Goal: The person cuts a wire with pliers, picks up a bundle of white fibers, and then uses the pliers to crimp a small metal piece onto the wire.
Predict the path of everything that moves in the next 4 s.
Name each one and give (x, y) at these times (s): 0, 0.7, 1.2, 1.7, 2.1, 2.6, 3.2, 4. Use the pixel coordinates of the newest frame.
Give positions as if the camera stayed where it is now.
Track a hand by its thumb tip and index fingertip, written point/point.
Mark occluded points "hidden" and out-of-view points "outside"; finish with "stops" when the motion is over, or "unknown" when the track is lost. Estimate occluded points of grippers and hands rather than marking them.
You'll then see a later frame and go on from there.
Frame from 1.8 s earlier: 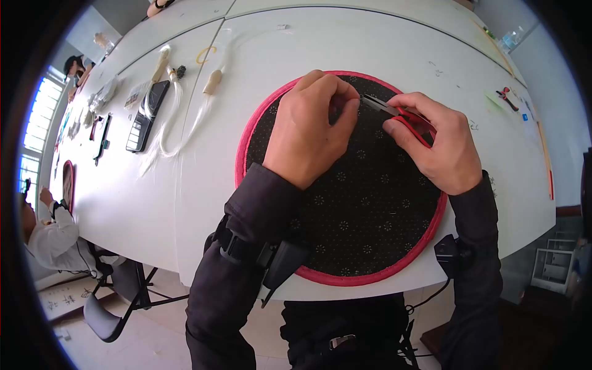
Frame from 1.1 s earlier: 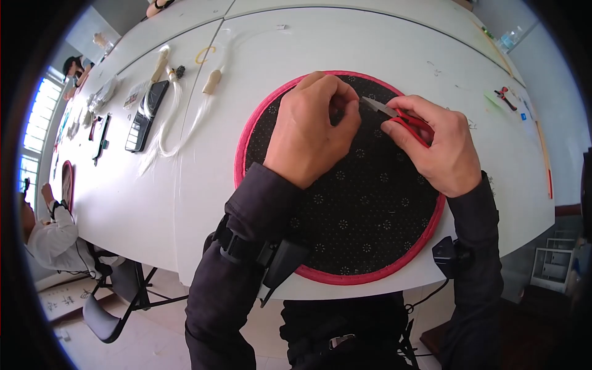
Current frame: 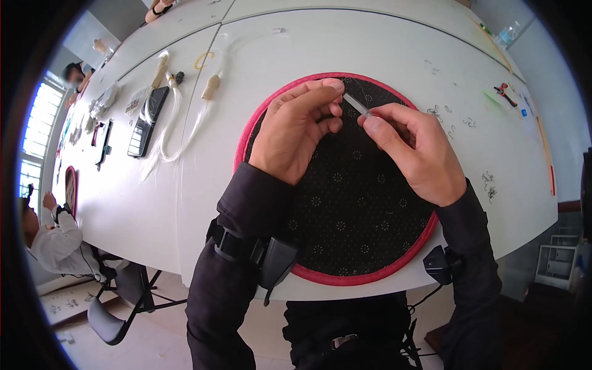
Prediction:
red-handled flat-nose pliers: (377, 121) (380, 126) (412, 102) (410, 104) (408, 106) (418, 106) (422, 105) (416, 109)
left hand: (332, 85)/(340, 92) (333, 82)/(345, 94) (366, 112)/(363, 103) (373, 125)/(375, 117) (378, 131)/(379, 123) (376, 135)/(383, 118) (385, 135)/(385, 118) (383, 132)/(383, 127)
right hand: (373, 122)/(372, 129) (367, 130)/(374, 138) (403, 104)/(391, 103) (399, 114)/(386, 107) (399, 114)/(384, 106) (408, 115)/(390, 103) (415, 114)/(396, 102) (412, 117)/(391, 110)

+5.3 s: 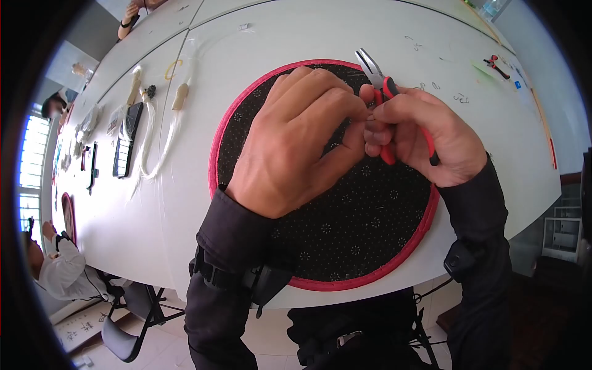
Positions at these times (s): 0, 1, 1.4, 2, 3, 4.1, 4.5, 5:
red-handled flat-nose pliers: (387, 96) (433, 103) (432, 113) (428, 97) (367, 119) (361, 128) stops
left hand: (345, 124)/(357, 114) (366, 103)/(363, 97) (367, 104)/(364, 95) (351, 88)/(350, 83) (347, 128)/(343, 115) (391, 169)/(393, 163) stops
right hand: (385, 105)/(362, 101) (396, 98)/(407, 66) (386, 99)/(406, 62) (386, 105)/(394, 65) (343, 108)/(348, 104) (550, 147)/(538, 141) (538, 140)/(528, 138) (522, 138)/(517, 140)

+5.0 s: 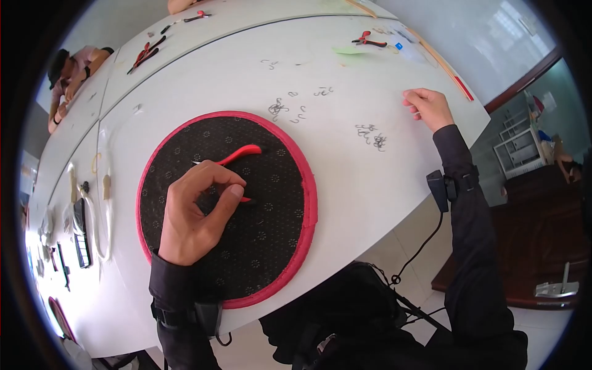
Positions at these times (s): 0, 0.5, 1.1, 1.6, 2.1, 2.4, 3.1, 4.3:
left hand: (235, 191)/(236, 187) (228, 187)/(228, 175) (109, 211)/(100, 214) (100, 206)/(103, 206) (97, 214)/(99, 211) (96, 213)/(99, 211) (110, 209)/(112, 214) (142, 228)/(124, 194)
right hand: (405, 93)/(404, 97) (414, 76)/(424, 78) (199, 133)/(207, 133) (116, 219)/(122, 216) (105, 208)/(108, 197) (104, 214)/(109, 217) (111, 214)/(118, 213) (252, 203)/(256, 202)

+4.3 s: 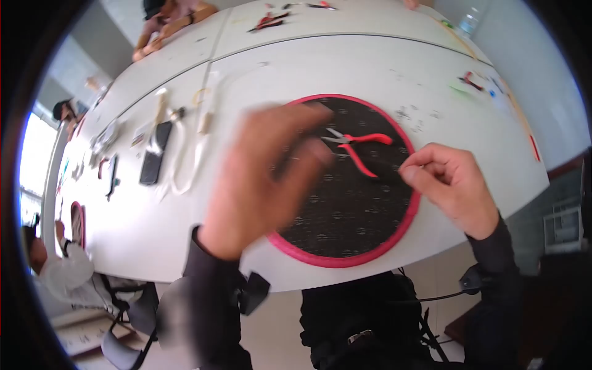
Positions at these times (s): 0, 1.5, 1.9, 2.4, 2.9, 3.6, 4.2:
left hand: (314, 154)/(320, 117) (312, 103)/(306, 110) (399, 99)/(403, 95) (417, 109)/(414, 107) (430, 97)/(426, 95) (443, 109)/(440, 106) (407, 86)/(402, 88)
right hand: (408, 172)/(405, 174) (379, 119)/(375, 123) (394, 133)/(392, 134) (411, 117)/(408, 116) (425, 103)/(421, 103) (435, 94)/(430, 93) (438, 88)/(431, 90)

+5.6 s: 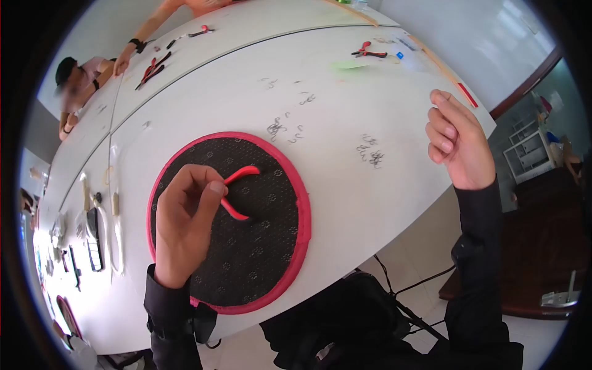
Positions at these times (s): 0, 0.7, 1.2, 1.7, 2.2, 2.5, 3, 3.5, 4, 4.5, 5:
left hand: (218, 184)/(221, 183) (183, 188)/(193, 186) (184, 189)/(189, 183) (193, 191)/(197, 188) (184, 187)/(192, 188) (176, 187)/(185, 186) (179, 187)/(188, 186) (180, 188)/(189, 189) (180, 187)/(190, 188) (185, 189)/(195, 193) (187, 191)/(197, 194)
right hand: (439, 96)/(432, 101) (188, 179)/(195, 185) (192, 183)/(198, 192) (195, 183)/(204, 190) (197, 171)/(206, 180) (190, 183)/(195, 196) (195, 187)/(209, 197) (192, 186)/(201, 188) (193, 177)/(202, 181) (193, 183)/(201, 189) (194, 181)/(202, 187)

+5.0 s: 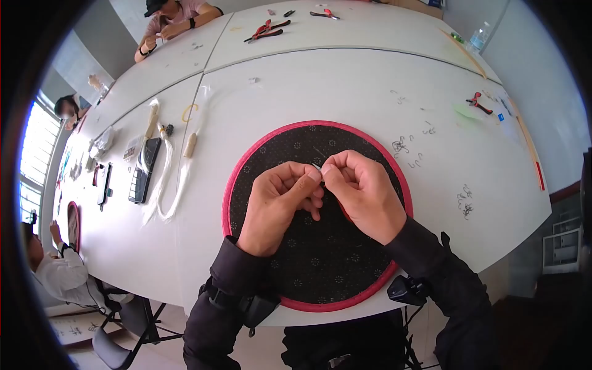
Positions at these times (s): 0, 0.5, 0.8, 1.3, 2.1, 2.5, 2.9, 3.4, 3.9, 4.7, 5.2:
white fiber bundle with orange band: (166, 167) (166, 167) (166, 167) (166, 167) (146, 169) (87, 137) (71, 164) (72, 139) (93, 125) (83, 128) (94, 150)
left hand: (315, 174)/(321, 180) (315, 171)/(321, 179) (311, 169)/(317, 178) (307, 177)/(311, 177) (134, 147)/(136, 148) (74, 159)/(88, 150) (56, 165)/(65, 166) (53, 147)/(60, 143) (73, 135)/(95, 120) (67, 139)/(77, 133) (80, 144)/(90, 147)

